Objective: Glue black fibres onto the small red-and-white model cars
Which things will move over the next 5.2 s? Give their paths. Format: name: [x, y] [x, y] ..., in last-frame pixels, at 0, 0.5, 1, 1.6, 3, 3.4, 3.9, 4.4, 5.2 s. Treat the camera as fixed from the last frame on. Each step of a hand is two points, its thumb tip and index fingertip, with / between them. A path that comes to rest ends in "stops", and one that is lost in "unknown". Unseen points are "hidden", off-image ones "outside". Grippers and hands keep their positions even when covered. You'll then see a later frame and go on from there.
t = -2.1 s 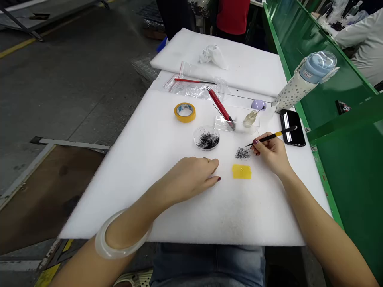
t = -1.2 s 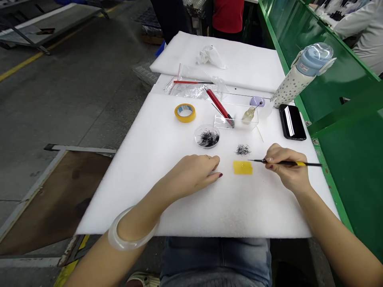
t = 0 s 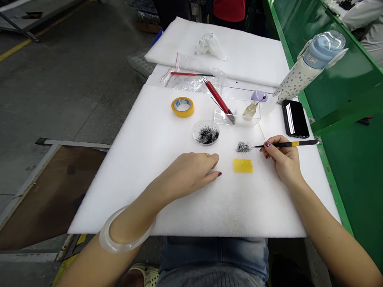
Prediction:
black tweezers with yellow band: [285, 144] [290, 182] [297, 186] [292, 175] [287, 166] stops
red-and-white model car on black base: [364, 120] [364, 120] [364, 120] [364, 120] [364, 120] [378, 137] outside [234, 211] [235, 209]
thin glue needle with dark knob: [259, 102] [259, 102] [259, 102] [259, 102] [259, 102] [259, 102] [259, 102] [259, 102] [273, 109]
left hand: [215, 171]/[206, 173] [216, 171]/[208, 176] [216, 172]/[208, 176] [219, 173]/[208, 175] [212, 169]/[206, 175] [210, 169]/[205, 173] [209, 174]/[211, 179] [218, 251]/[220, 182] [227, 244]/[224, 182]
right hand: [262, 142]/[265, 146] [291, 165]/[276, 167] [295, 168]/[282, 169] [290, 163]/[290, 171] [356, 142]/[360, 145] outside/[377, 150] [367, 163]/[378, 173] [230, 223]/[245, 232] [282, 105]/[279, 124]

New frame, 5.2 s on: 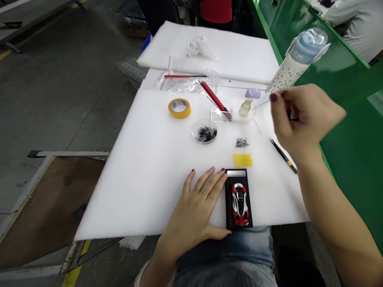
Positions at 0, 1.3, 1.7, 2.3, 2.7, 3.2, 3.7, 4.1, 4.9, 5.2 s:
thin glue needle with dark knob: [266, 102] [268, 189] [279, 92] [252, 98] stops
left hand: [233, 236]/[226, 177] [237, 231]/[225, 176] [235, 230]/[226, 177] [234, 231]/[225, 177] [235, 232]/[225, 177] [237, 232]/[226, 176] stops
right hand: [274, 97]/[273, 116] [277, 176]/[278, 190] [291, 79]/[288, 97] [263, 101]/[264, 103] [252, 136]/[245, 138] [250, 136]/[242, 138] [252, 137]/[245, 141] [254, 137]/[244, 142] [250, 138]/[248, 140] [250, 139]/[248, 141]

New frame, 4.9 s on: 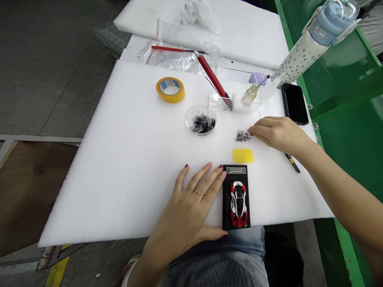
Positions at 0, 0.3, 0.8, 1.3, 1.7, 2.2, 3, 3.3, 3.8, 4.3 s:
left hand: [235, 230]/[224, 174] [234, 230]/[225, 174] [236, 230]/[225, 173] [232, 214]/[223, 174] [221, 185]/[228, 179] [236, 183]/[246, 185] [239, 183]/[244, 183] [234, 187]/[234, 176] [232, 234]/[231, 171] [233, 237]/[231, 171]
right hand: [253, 131]/[250, 133] [253, 132]/[250, 134] [261, 132]/[256, 134] [265, 142]/[260, 143] [258, 165]/[249, 166] [251, 179]/[240, 181] [250, 177]/[245, 182] [257, 168]/[253, 173] [252, 152]/[248, 156] [250, 152]/[246, 156]

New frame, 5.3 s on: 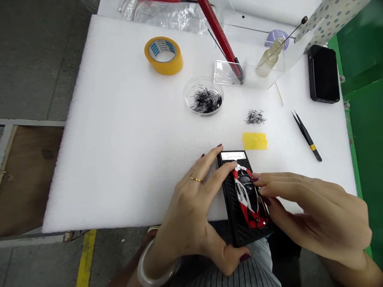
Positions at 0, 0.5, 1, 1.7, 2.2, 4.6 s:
red-and-white model car on black base: [246, 197] [244, 197] [245, 197] [245, 197] [249, 197] [268, 196]
left hand: [263, 262]/[235, 163] [260, 261]/[235, 163] [264, 270]/[236, 163] [263, 281]/[234, 163] [254, 275]/[236, 162] outside/[247, 163]
right hand: [271, 190]/[261, 196] [269, 192]/[256, 200] [268, 194]/[256, 197] [264, 195]/[255, 196] [276, 190]/[263, 183] [365, 201]/[376, 217]

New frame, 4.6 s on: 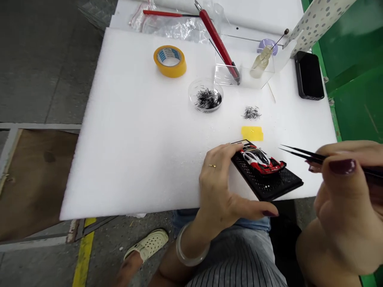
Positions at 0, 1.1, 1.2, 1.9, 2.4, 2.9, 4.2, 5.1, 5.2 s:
black tweezers with yellow band: [338, 163] [306, 168] [306, 168] [306, 168] [307, 165] [322, 169] [312, 185] [312, 199] [311, 199]
red-and-white model car on black base: [264, 167] [261, 167] [261, 167] [260, 167] [262, 168] [256, 175] [257, 174] [261, 174] [261, 174]
left hand: [294, 227]/[246, 148] [299, 227]/[248, 149] [300, 228]/[248, 149] [297, 227]/[247, 149] [292, 225]/[247, 150] [264, 235]/[245, 152] [271, 239]/[248, 154] [261, 156]/[266, 162] [261, 155]/[265, 163]
right hand: [332, 155]/[340, 166] [272, 157]/[289, 161] [275, 159]/[289, 164] [273, 159]/[285, 163] [286, 154]/[296, 169] [297, 163]/[299, 167] [278, 215]/[271, 191] [284, 203]/[274, 193] [284, 203]/[274, 192]

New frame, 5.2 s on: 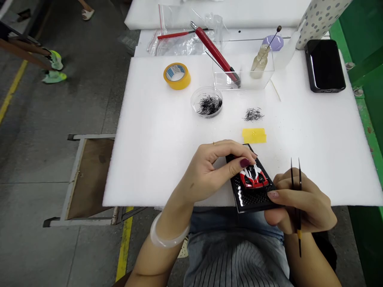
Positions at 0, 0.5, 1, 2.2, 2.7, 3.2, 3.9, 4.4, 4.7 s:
black tweezers with yellow band: [297, 207] [298, 208] [298, 208] [297, 208] [297, 208] [297, 209] [311, 205] [314, 195] [326, 188]
red-and-white model car on black base: [252, 178] [252, 178] [253, 178] [252, 178] [252, 178] [253, 179] [263, 172] [264, 169] [268, 169]
left hand: [252, 159]/[256, 167] [251, 160]/[255, 168] [251, 159]/[256, 166] [254, 161]/[253, 168] [252, 160]/[254, 166] [252, 162]/[255, 169] [250, 190]/[257, 155] [249, 177]/[252, 160] [257, 176]/[251, 163]
right hand: [272, 209]/[267, 197] [271, 209]/[267, 197] [271, 206]/[269, 196] [269, 209]/[268, 197] [269, 208]/[267, 197] [271, 209]/[268, 199] [285, 189]/[284, 185] [275, 183]/[294, 183] [283, 177]/[302, 175]

